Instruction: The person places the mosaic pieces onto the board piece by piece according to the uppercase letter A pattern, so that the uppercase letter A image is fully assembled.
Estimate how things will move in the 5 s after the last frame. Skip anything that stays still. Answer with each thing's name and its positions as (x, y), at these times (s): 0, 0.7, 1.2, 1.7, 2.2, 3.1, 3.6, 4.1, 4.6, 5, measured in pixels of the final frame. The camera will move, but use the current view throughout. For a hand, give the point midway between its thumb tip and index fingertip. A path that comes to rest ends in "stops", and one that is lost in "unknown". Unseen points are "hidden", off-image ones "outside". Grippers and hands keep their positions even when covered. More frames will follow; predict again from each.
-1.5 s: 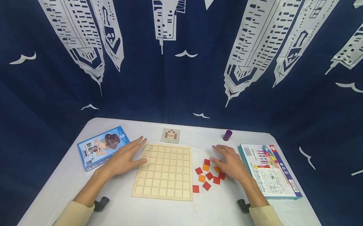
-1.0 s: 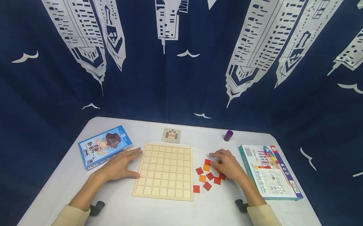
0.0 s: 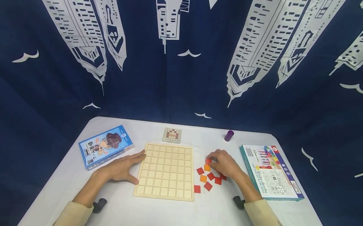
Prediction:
red square mosaic tile: (208, 161) (208, 162) (205, 160) (191, 157) (174, 153) (169, 149) stops
right hand: (212, 162) (212, 163) (208, 161) (194, 156) (178, 152) (174, 148) (174, 148) (174, 148) (192, 159) (201, 171)

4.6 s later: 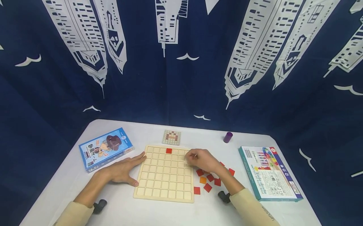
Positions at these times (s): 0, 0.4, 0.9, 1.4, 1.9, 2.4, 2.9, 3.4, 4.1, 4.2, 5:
red square mosaic tile: (200, 172) (200, 172) (200, 171) (199, 171) (196, 171) (184, 165) (171, 159) (163, 157) stops
right hand: (191, 160) (200, 172) (201, 173) (201, 172) (199, 170) (187, 162) (174, 156) (167, 154) stops

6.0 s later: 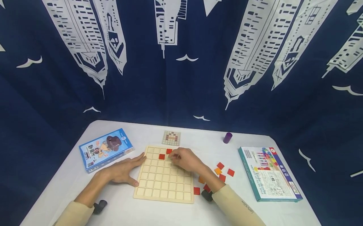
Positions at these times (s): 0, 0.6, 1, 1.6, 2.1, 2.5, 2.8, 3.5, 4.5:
red square mosaic tile: (220, 166) (220, 165) (220, 165) (220, 165) (218, 163) (217, 162) (211, 160) (184, 157) (174, 158)
right hand: (174, 160) (212, 164) (224, 165) (223, 165) (221, 164) (220, 162) (214, 158) (187, 155) (178, 157)

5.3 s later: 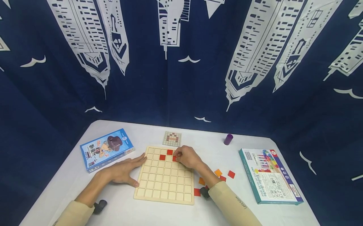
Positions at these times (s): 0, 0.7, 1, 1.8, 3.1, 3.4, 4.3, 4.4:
red square mosaic tile: (197, 192) (197, 192) (197, 192) (197, 192) (186, 188) (171, 180) (156, 163) (155, 163)
right hand: (179, 159) (181, 160) (192, 171) (199, 193) (189, 188) (176, 178) (161, 162) (160, 163)

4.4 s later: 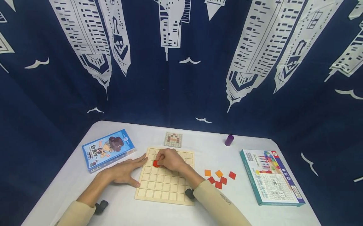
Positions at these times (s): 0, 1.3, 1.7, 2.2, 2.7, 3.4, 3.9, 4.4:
red square mosaic tile: (212, 180) (212, 180) (211, 180) (211, 180) (211, 180) (211, 180) (211, 180) (203, 177)
right hand: (161, 163) (161, 162) (175, 162) (210, 178) (214, 182) (212, 181) (213, 181) (206, 177)

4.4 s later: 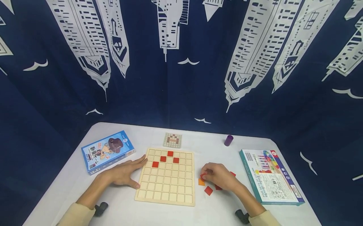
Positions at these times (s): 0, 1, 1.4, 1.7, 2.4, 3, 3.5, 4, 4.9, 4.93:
red square mosaic tile: (203, 177) (155, 171) stops
right hand: (206, 177) (160, 170) (159, 171) (158, 171) (159, 171) (181, 173) (212, 184) (210, 190) stops

